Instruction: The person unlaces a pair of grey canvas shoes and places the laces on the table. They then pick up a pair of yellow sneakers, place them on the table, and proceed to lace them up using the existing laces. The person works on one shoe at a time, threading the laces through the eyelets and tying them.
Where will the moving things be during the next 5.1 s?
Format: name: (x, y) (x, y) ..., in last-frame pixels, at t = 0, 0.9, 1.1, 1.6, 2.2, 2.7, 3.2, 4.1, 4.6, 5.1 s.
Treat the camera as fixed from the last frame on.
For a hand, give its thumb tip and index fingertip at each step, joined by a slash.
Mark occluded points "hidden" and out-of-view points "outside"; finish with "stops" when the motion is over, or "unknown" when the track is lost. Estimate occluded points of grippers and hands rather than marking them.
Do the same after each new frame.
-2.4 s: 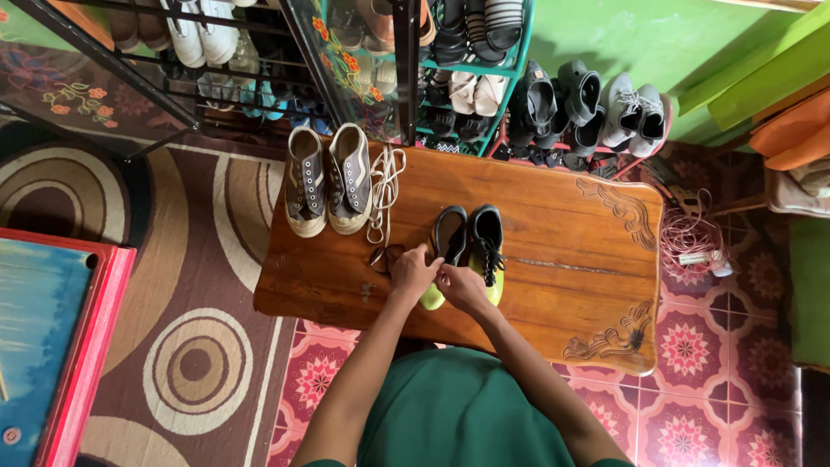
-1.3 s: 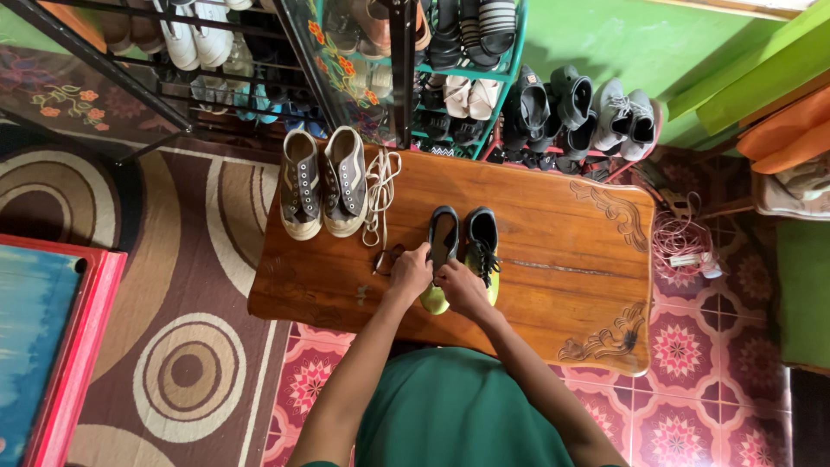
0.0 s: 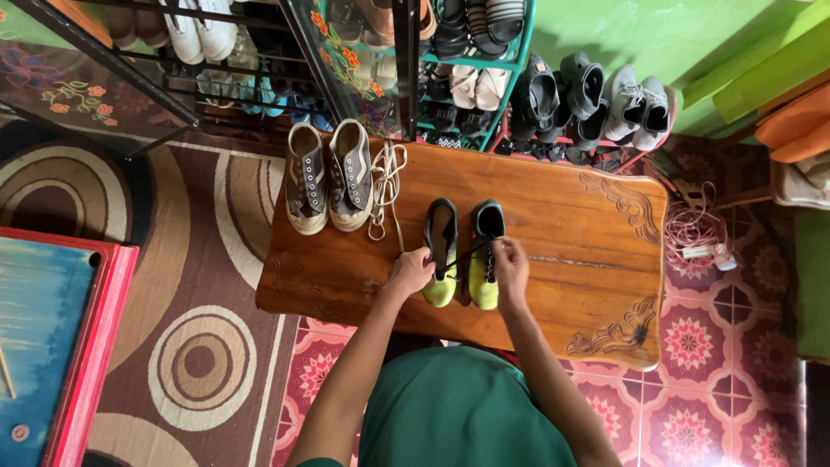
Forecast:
black shoelace: (463, 257) (455, 272) (463, 269) (450, 274) (490, 245) (454, 264) (442, 271) (420, 266) stops
left hand: (435, 264)/(427, 261) (431, 260)/(426, 260) (431, 258)/(425, 256) (436, 257)/(434, 255) (438, 256)/(431, 255) (445, 275)/(443, 274) (430, 273)/(430, 275) (437, 269)/(438, 260) (419, 263)/(420, 262) (432, 274)/(431, 256)
right hand: (494, 245)/(492, 243) (469, 253)/(471, 262) (497, 240)/(496, 239) (440, 273)/(442, 270) (503, 237)/(511, 230) (449, 258)/(451, 245) (443, 258)/(449, 253) (445, 256)/(447, 243) (447, 267)/(445, 259) (448, 251)/(448, 249)

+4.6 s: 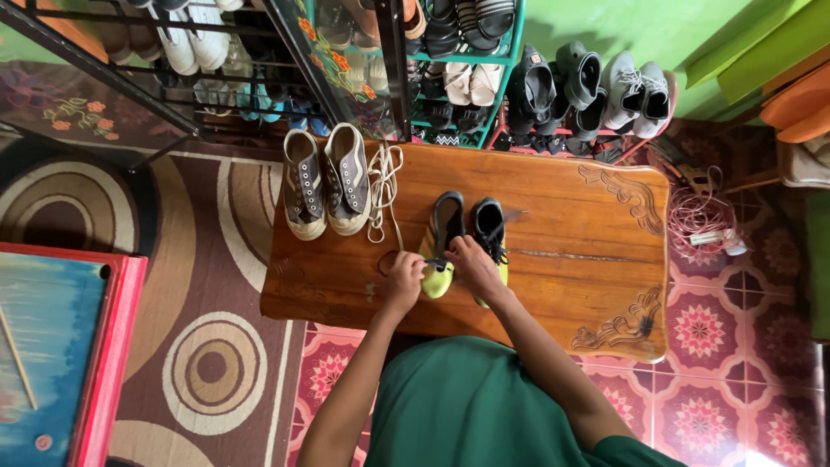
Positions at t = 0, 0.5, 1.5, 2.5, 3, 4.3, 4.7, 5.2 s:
yellow and black sneaker: (442, 244) (442, 240) (441, 235) (443, 235) (428, 214) (397, 184) stops
yellow and black sneaker: (489, 245) (489, 245) (489, 245) (489, 245) (489, 245) (490, 251) (464, 253) (459, 252)
black shoelace: (425, 263) (420, 261) (405, 255) (373, 267) (384, 270) stops
black shoelace: (493, 245) (493, 245) (493, 245) (493, 245) (493, 245) (493, 245) (473, 255) (466, 245)
left hand: (420, 261)/(421, 261) (434, 272)/(432, 254) (439, 268)/(436, 256) (419, 272)/(398, 259) (424, 249)/(428, 251) (471, 267)/(466, 257) (469, 263)/(457, 232) (456, 256)/(452, 236)
right hand: (449, 264)/(446, 257) (449, 248)/(448, 246) (447, 255)/(448, 247) (451, 245)/(453, 242) (440, 250)/(457, 228) (495, 242)/(506, 226) (469, 255)/(480, 242) (493, 242)/(491, 241)

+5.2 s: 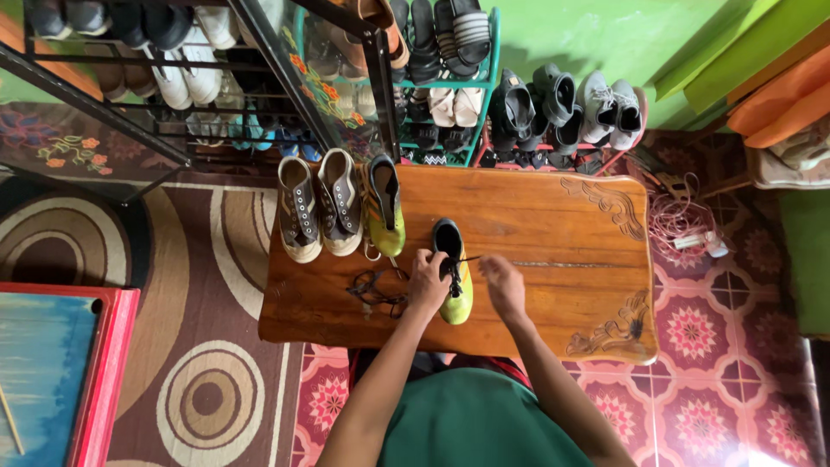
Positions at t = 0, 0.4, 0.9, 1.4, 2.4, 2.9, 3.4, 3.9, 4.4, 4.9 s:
yellow and black sneaker: (453, 271) (453, 267) (451, 278) (465, 271) (469, 281) (467, 281) (467, 278) stops
black shoelace: (459, 266) (463, 263) (459, 276) (483, 268) (481, 288) (478, 287) (480, 285) (485, 273) (473, 275) (493, 272)
left hand: (450, 275)/(445, 256) (456, 262)/(454, 258) (454, 269)/(458, 254) (440, 259)/(426, 240) (449, 267)/(450, 264) (460, 268)/(452, 275) (458, 264)/(453, 269) (455, 263)/(450, 267) stops
right hand: (485, 260)/(484, 260) (495, 252)/(494, 240) (459, 283)/(463, 270) (506, 258)/(519, 249) (475, 275)/(477, 274) (468, 280)/(470, 272) (473, 275)/(477, 259) (492, 260)/(498, 261) (462, 269)/(461, 264) (525, 261)/(527, 260)

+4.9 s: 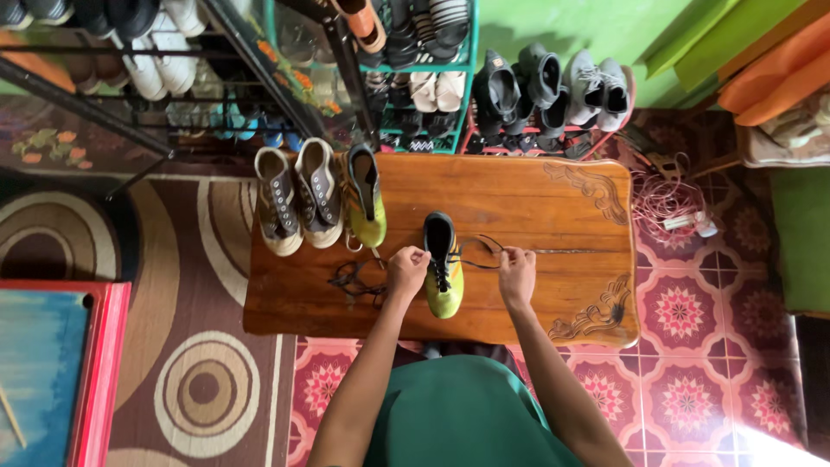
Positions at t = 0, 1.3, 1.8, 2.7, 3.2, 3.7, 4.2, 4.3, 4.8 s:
black shoelace: (466, 262) (454, 265) (442, 263) (441, 264) (443, 271) (448, 266) (464, 264) (462, 264) (456, 270)
left hand: (429, 251)/(424, 255) (456, 255)/(451, 252) (410, 255)/(403, 252) (395, 252)/(381, 251) (434, 246)/(427, 248) (438, 251)/(430, 254) stops
right hand: (503, 249)/(505, 248) (452, 261)/(457, 248) (448, 265)/(454, 247) (452, 265)/(453, 253) (453, 260)/(457, 256) (445, 267)/(447, 254) (480, 258)/(482, 256) (475, 268)/(482, 250) (469, 253)/(468, 252)

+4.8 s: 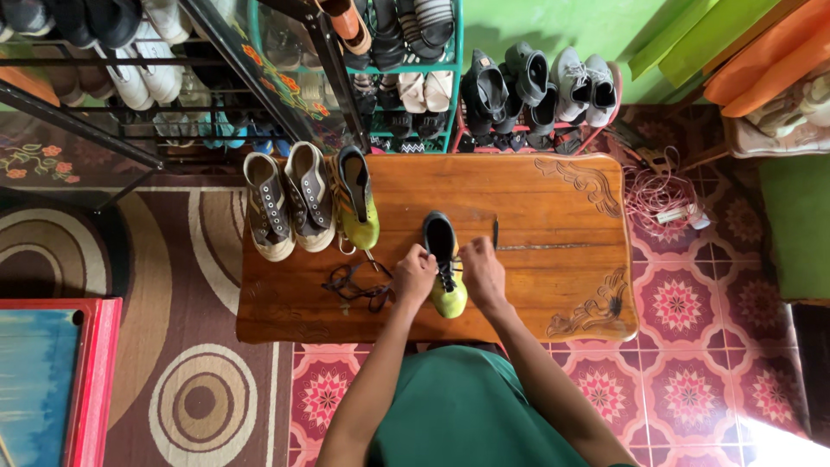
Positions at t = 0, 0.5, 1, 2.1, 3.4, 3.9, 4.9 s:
black shoelace: (450, 271) (446, 272) (460, 263) (457, 267) (449, 273) (433, 275) (432, 274)
left hand: (434, 255)/(426, 260) (432, 255)/(426, 259) (422, 255)/(416, 258) (434, 257)/(434, 251) (443, 266)/(440, 267) (420, 265)/(418, 265) (415, 265)/(414, 257)
right hand: (463, 254)/(462, 252) (443, 263)/(442, 262) (489, 256)/(492, 257) (482, 263)/(480, 246) (453, 266)/(452, 261) (452, 264)/(451, 260) (455, 265)/(448, 251)

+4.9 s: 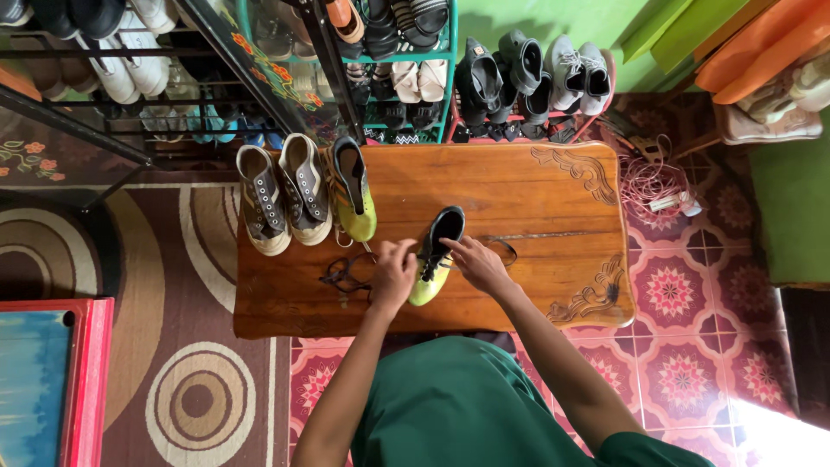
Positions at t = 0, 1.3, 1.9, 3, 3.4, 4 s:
black shoelace: (429, 265) (440, 272) (448, 267) (443, 270) (460, 260) (452, 269)
left hand: (412, 255)/(411, 247) (432, 250)/(425, 256) (432, 252)/(425, 259) (427, 253)/(420, 260) (425, 253)/(418, 261) (434, 253)/(423, 260)
right hand: (452, 255)/(444, 241) (437, 267)/(437, 262) (459, 266)/(463, 250) (436, 269)/(435, 266) (491, 255)/(492, 255) (444, 258)/(444, 253)

